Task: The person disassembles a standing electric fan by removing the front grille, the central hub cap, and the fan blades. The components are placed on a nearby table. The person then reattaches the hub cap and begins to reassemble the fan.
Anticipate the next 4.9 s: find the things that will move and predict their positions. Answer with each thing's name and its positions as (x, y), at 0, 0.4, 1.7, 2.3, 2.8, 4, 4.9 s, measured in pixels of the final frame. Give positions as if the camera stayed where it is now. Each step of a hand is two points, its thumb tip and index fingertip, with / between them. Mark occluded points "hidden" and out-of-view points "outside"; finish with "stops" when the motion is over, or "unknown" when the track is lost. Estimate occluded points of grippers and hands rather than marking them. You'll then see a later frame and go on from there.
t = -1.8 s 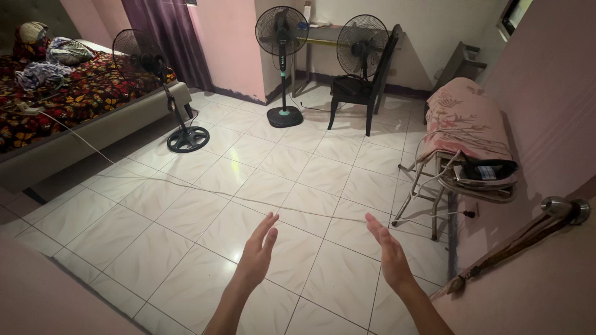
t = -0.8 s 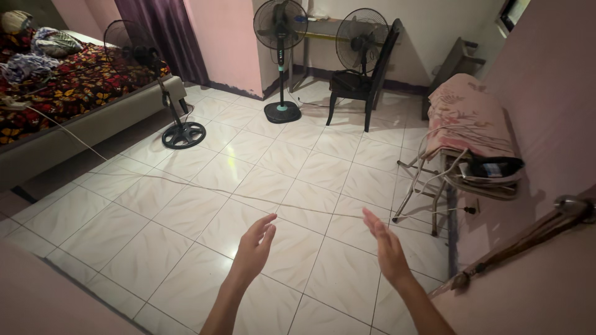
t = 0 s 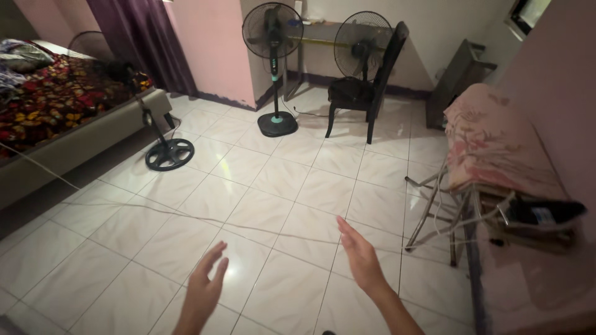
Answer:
left hand: (227, 258)/(224, 243) (225, 182)/(224, 174) (263, 69)/(261, 68) (261, 43)/(261, 42) (263, 30)/(262, 28) (263, 35)/(263, 33) (262, 30)/(263, 28)
right hand: (343, 235)/(339, 219) (319, 162)/(318, 152) (303, 67)/(302, 63) (292, 46)/(291, 40) (289, 36)/(287, 29) stops

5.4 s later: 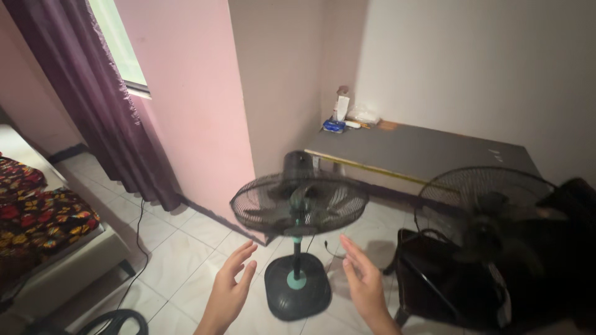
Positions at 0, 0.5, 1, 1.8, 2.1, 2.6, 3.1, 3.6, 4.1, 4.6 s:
black standing fan with teal accents: (298, 212) (298, 212) (298, 212) (298, 212) (298, 212) (298, 212) (298, 212) (298, 212) (313, 232) (312, 231)
left hand: (254, 262)/(255, 248) (225, 326)/(229, 301) outside/(205, 316) (252, 271)/(253, 252) (267, 245)/(262, 228) (274, 227)/(255, 201) (275, 217)/(255, 195) (283, 239)/(249, 237) (290, 230)/(262, 227) (305, 189)/(279, 183)
right hand: (344, 260)/(343, 240) (341, 324)/(341, 292) outside/(336, 303) (349, 275)/(350, 247) (344, 242)/(341, 220) (330, 211)/(324, 196) (325, 190)/(314, 172) (311, 189)/(302, 178) (308, 197)/(301, 182) (314, 187)/(309, 174)

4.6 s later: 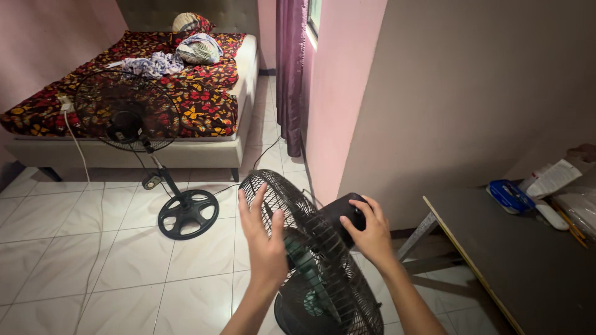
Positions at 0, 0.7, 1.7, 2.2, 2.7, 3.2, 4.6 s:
black standing fan with teal accents: (312, 256) (315, 254) (276, 209) (276, 209) (276, 209) (276, 209) (321, 219)
left hand: (279, 211)/(263, 185) (273, 215)/(256, 186) (154, 255)/(162, 239) (205, 223)/(215, 209) (197, 200)/(212, 196) (194, 215)/(211, 213) (304, 283)/(325, 280)
right hand: (343, 219)/(353, 202) (354, 214)/(375, 192) (222, 264)/(232, 247) (255, 253)/(266, 241) (232, 266)/(249, 256) (224, 279)/(244, 267) (401, 299)/(387, 300)

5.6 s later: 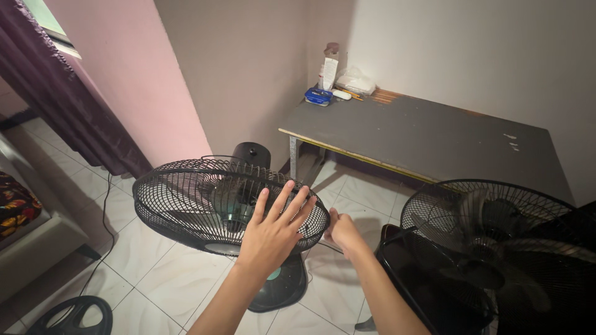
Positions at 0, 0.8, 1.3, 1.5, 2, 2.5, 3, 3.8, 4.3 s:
black standing fan with teal accents: (237, 209) (237, 212) (236, 211) (237, 212) (230, 225) (230, 225) (230, 225) (233, 219) (235, 214)
left hand: (302, 235)/(313, 197) (305, 227)/(308, 192) (305, 229)/(311, 197) (290, 237)/(302, 211) (174, 260)/(174, 233) (112, 268)/(112, 244) (107, 270)/(116, 249) (148, 207)/(161, 200) (154, 198)/(166, 200)
right hand: (332, 207)/(324, 226) (340, 236)/(336, 231) (341, 219)/(336, 215) (344, 219)/(339, 209) (245, 248)/(234, 230) (162, 257)/(156, 235) (151, 262)/(154, 243) (163, 258)/(170, 238) (171, 247)/(171, 229)

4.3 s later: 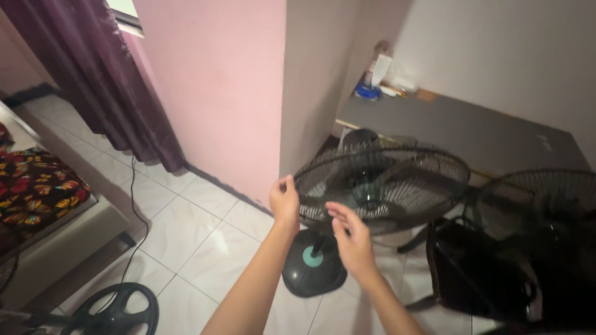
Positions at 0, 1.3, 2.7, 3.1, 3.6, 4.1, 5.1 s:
black standing fan with teal accents: (365, 197) (372, 193) (360, 208) stops
left hand: (289, 176)/(293, 180) (296, 179)/(297, 180) (365, 274)/(372, 276) (392, 259)/(397, 262) (427, 250)/(428, 248) (440, 241)/(434, 238) (420, 268)/(416, 262)
right hand: (335, 219)/(330, 204) (338, 207)/(335, 199) (433, 262)/(427, 254) (451, 273)/(445, 263) (469, 246)/(463, 237) (474, 232)/(467, 226) (437, 249)/(429, 248)

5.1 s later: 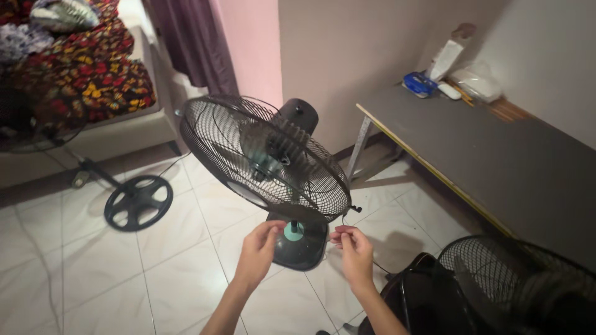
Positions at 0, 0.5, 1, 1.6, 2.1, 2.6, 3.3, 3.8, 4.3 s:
black standing fan with teal accents: (270, 167) (270, 167) (270, 167) (271, 171) (272, 152) (283, 152) (273, 161) (269, 160) (273, 153)
left hand: (277, 227)/(285, 224) (280, 223)/(288, 221) (283, 218)/(290, 218) (356, 209)/(361, 198) (339, 167)/(330, 159) (341, 175)/(331, 167) (350, 179)/(337, 173) (344, 179)/(334, 171) (260, 241)/(258, 237)
right hand: (343, 233)/(337, 230) (337, 228)/(330, 227) (342, 222)/(340, 220) (311, 223)/(304, 216) (307, 213)/(302, 211) (315, 196)/(304, 193) (307, 213)/(299, 208) (301, 237)/(308, 214) (290, 258)/(287, 260)

